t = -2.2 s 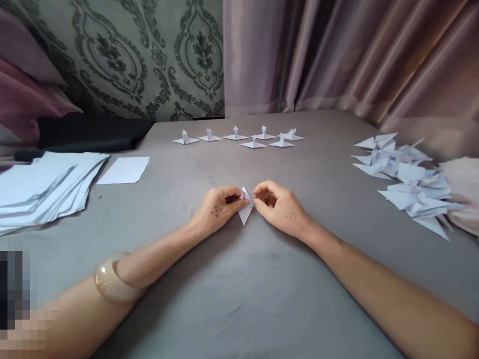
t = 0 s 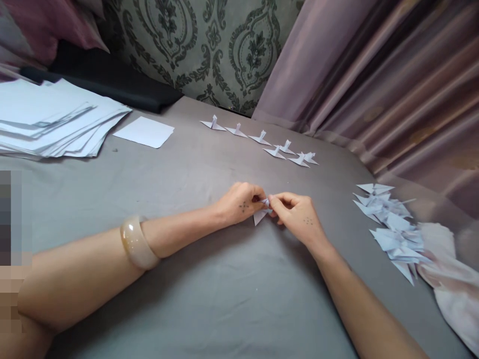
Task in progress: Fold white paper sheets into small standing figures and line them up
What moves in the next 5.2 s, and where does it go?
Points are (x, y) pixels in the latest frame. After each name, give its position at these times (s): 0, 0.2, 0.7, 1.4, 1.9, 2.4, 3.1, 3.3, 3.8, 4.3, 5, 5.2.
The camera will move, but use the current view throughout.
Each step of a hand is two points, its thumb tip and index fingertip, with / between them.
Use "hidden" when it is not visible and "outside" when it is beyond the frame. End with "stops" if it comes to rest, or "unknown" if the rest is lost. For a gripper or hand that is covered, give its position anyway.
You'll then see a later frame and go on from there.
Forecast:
right hand: (269, 197)/(266, 207) (269, 198)/(267, 205) (268, 199)/(268, 206) (267, 201)/(270, 207) (269, 205)/(278, 211) (270, 206)/(279, 212) (275, 210)/(272, 203) (274, 208)/(269, 206) (275, 207)/(270, 209) (277, 207)/(269, 210) (276, 210)/(276, 213) (260, 221)/(267, 217)

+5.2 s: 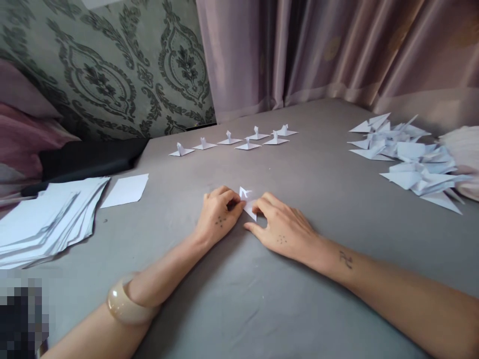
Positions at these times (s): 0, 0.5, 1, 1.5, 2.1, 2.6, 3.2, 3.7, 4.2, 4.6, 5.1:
white folded paper figure: (249, 202) (252, 199) (247, 206) (248, 211) stops
left hand: (242, 203)/(241, 208) (241, 212)/(247, 213) (246, 212)/(242, 197) (244, 207)/(245, 206) (243, 206)/(246, 208) (245, 207)/(250, 207) (246, 207)/(251, 207) (248, 208)/(253, 207) stops
right hand: (249, 224)/(255, 216) (267, 197)/(259, 199) (256, 203)/(250, 207) (254, 204)/(250, 203) (246, 204)/(246, 205) (246, 200)/(249, 207) (248, 205)/(256, 208) (249, 207)/(260, 208) stops

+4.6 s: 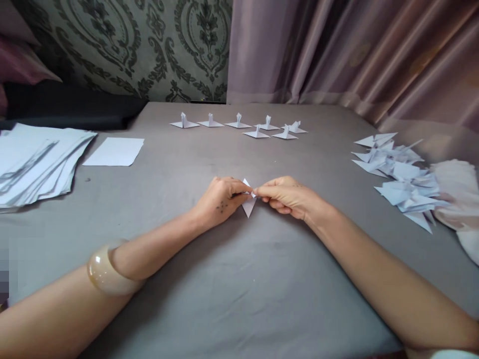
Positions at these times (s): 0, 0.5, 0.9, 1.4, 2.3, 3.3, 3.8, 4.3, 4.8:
white folded paper figure: (249, 199) (250, 199) (251, 199) (252, 200) (250, 198) (236, 171) (230, 132) stops
left hand: (249, 196)/(257, 198) (249, 194)/(258, 196) (251, 194)/(258, 196) (251, 195)/(257, 197) (249, 191)/(253, 194) (229, 172)/(226, 178) (228, 135)/(225, 139) stops
right hand: (254, 195)/(266, 197) (252, 196)/(266, 198) (255, 195)/(266, 197) (257, 196)/(266, 198) (257, 189)/(254, 194) (265, 178)/(260, 171) (265, 182)/(257, 176) stops

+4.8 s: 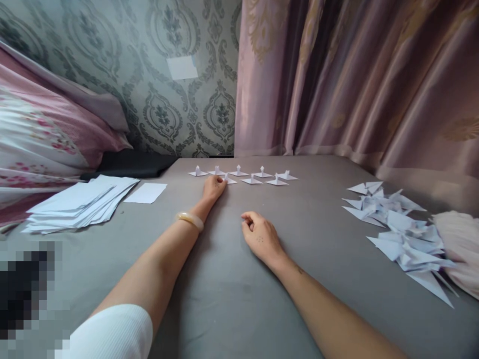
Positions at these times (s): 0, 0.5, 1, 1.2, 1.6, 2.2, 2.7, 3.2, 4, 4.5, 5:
small white paper sheet: (147, 192) (147, 192) (147, 192) (147, 192) (147, 192) (145, 193) (141, 189) (147, 193) (161, 187) (227, 221) (226, 223)
left hand: (226, 182)/(224, 184) (227, 181)/(226, 183) (229, 182)/(226, 181) (221, 177)/(221, 176) (189, 178)/(190, 177) (149, 192)/(145, 188) (148, 199)/(150, 194) (158, 200)/(152, 197) (160, 188)/(164, 194) (223, 216)/(224, 217) (217, 214)/(210, 222)
right hand: (246, 224)/(241, 218) (246, 225)/(241, 219) (246, 224)/(241, 219) (246, 224)/(241, 218) (245, 224)/(241, 219) (243, 223)/(243, 219) (243, 224)/(243, 219) (243, 225)/(242, 220) (242, 224)/(239, 220) (239, 218)/(241, 223) (241, 225)/(245, 205)

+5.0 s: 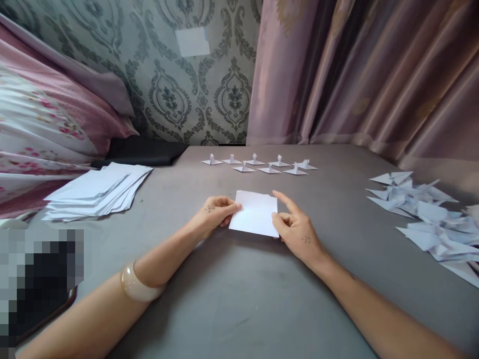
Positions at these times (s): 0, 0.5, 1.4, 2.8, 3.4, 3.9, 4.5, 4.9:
left hand: (245, 204)/(237, 212) (234, 198)/(229, 206) (239, 225)/(252, 226) (242, 220)/(236, 231) (242, 220)/(236, 230) (243, 220)/(236, 229) (244, 226)/(247, 231) (240, 242)/(243, 242)
right hand: (272, 216)/(272, 195) (273, 220)/(266, 217) (274, 227)/(265, 217) (270, 216)/(279, 227) (270, 216)/(280, 226) (270, 217)/(281, 226) (276, 224)/(266, 231) (250, 243)/(249, 231)

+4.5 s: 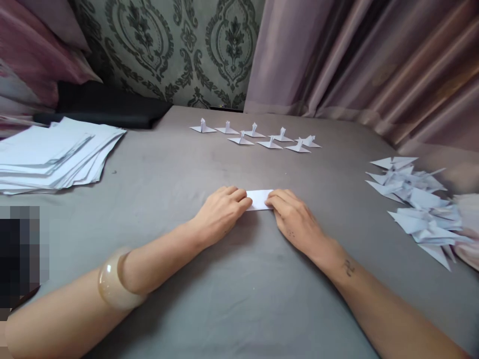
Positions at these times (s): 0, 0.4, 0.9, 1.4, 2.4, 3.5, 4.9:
small white paper sheet: (259, 199) (256, 201) (256, 201) (257, 200) (265, 193) (247, 199) (255, 204)
left hand: (242, 207)/(244, 211) (237, 223)/(239, 222) (228, 225)/(229, 232) (238, 219)/(232, 225) (254, 196)/(250, 206) (255, 196)/(255, 198) (248, 204)/(243, 217)
right hand: (277, 206)/(265, 212) (249, 226)/(247, 212) (251, 229)/(256, 207) (268, 223)/(273, 217) (268, 201)/(279, 198) (252, 236)/(247, 212) (263, 205)/(265, 217)

